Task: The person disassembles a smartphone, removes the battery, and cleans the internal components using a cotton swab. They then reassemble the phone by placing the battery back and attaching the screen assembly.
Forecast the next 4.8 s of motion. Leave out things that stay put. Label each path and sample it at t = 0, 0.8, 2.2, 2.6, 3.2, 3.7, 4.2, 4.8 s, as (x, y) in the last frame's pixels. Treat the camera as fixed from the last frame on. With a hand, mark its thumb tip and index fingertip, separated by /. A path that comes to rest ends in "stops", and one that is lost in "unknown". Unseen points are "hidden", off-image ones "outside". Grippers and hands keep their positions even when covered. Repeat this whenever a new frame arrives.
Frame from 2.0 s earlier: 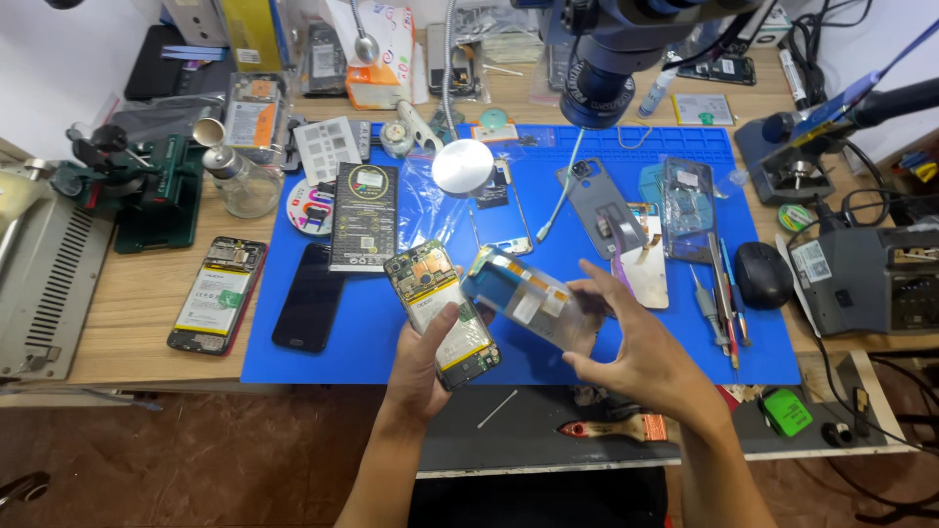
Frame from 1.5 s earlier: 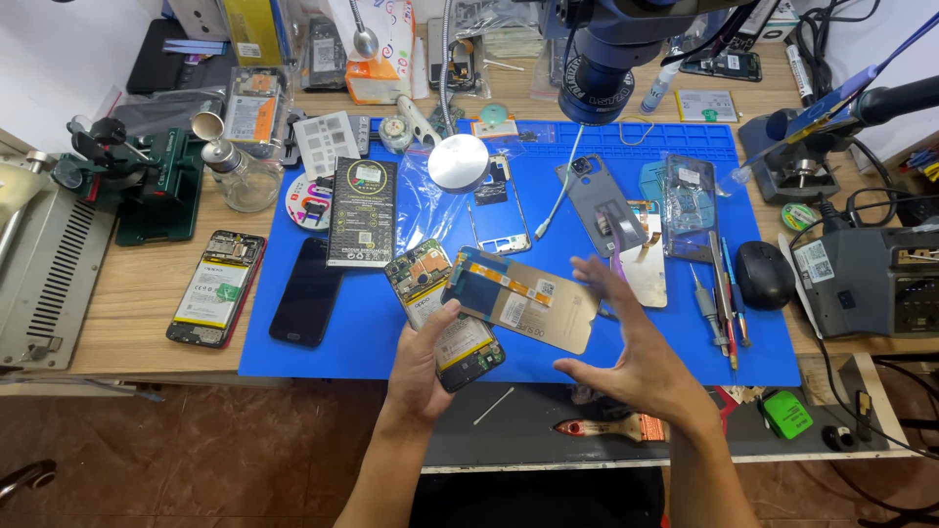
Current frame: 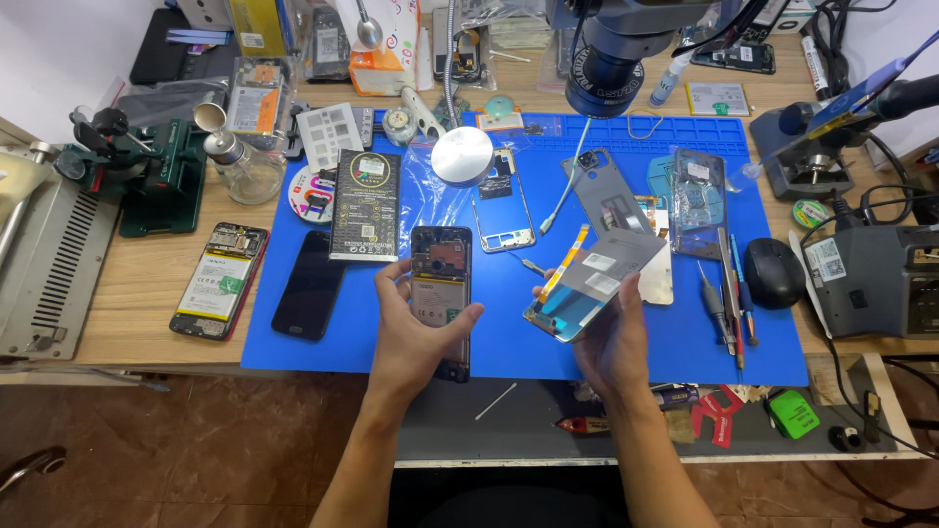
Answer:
opened smartphone chassis: (440, 302) (423, 278) (444, 298) (445, 305) (421, 294) (413, 302) (394, 319) (390, 308)
screen assembly with orange flex cable: (594, 283) (549, 279) (486, 262) stops
white phone battery with yellow edges: (439, 307) (427, 292) (444, 315) (444, 323) (429, 309) (419, 316) (406, 338) (401, 323)
left hand: (489, 312)/(414, 263) (403, 278)/(385, 249) (434, 316)/(437, 272) (438, 327)/(445, 277) (428, 323)/(418, 281) (427, 336)/(403, 288) (431, 327)/(416, 276) (435, 301)/(419, 268)
right hand: (646, 274)/(580, 250) (590, 260)/(537, 253) (487, 253)/(470, 266) (485, 254)/(473, 274) (454, 306)/(449, 293) (449, 309)/(447, 306) (449, 312)/(443, 298) (442, 310)/(445, 307)

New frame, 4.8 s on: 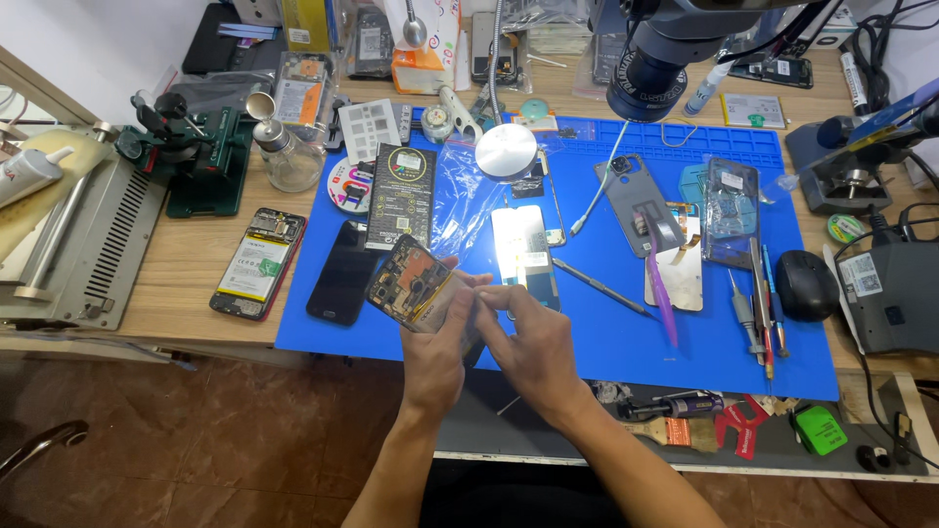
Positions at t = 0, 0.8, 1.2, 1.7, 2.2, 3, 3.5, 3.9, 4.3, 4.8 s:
opened smartphone chassis: (425, 296) (377, 284) (375, 289) (416, 296) (415, 288) (452, 258) (451, 254) (431, 268) (419, 275) (425, 277)
screen assembly with orange flex cable: (524, 257) (524, 257) (524, 257) (524, 257) (524, 257) (524, 257) (524, 257) (524, 257) (521, 262) (556, 259)
white phone battery with yellow edges: (440, 309) (479, 324) (459, 327) stops
left hand: (469, 292)/(455, 260) (406, 298)/(386, 244) (297, 299)/(379, 244) (470, 321)/(431, 256) (463, 281)/(430, 245) (464, 285)/(392, 255) (434, 283)/(450, 277) (435, 307)/(439, 287) (395, 310)/(433, 272) (404, 310)/(440, 275)
right hand: (476, 302)/(479, 298) (498, 323)/(497, 286) (474, 300)/(468, 281) (432, 331)/(427, 329) (464, 293)/(461, 283) (485, 299)/(474, 282) (467, 314)/(462, 284) (543, 271)/(546, 267) (529, 278)/(557, 270) (577, 272)/(586, 262)

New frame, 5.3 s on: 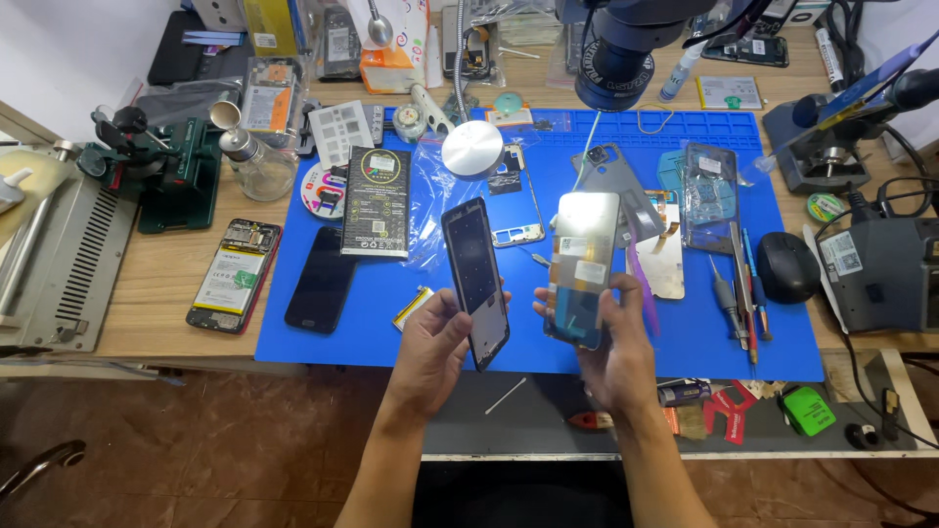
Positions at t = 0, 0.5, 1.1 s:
opened smartphone chassis: (475, 282) (474, 267) (510, 283)
screen assembly with orange flex cable: (582, 268) (569, 295) (547, 292)
left hand: (467, 314)/(481, 298) (473, 304)/(478, 286) (519, 328)/(506, 302)
right hand: (609, 293)/(607, 282) (560, 344)/(576, 312) (526, 329)/(551, 283)

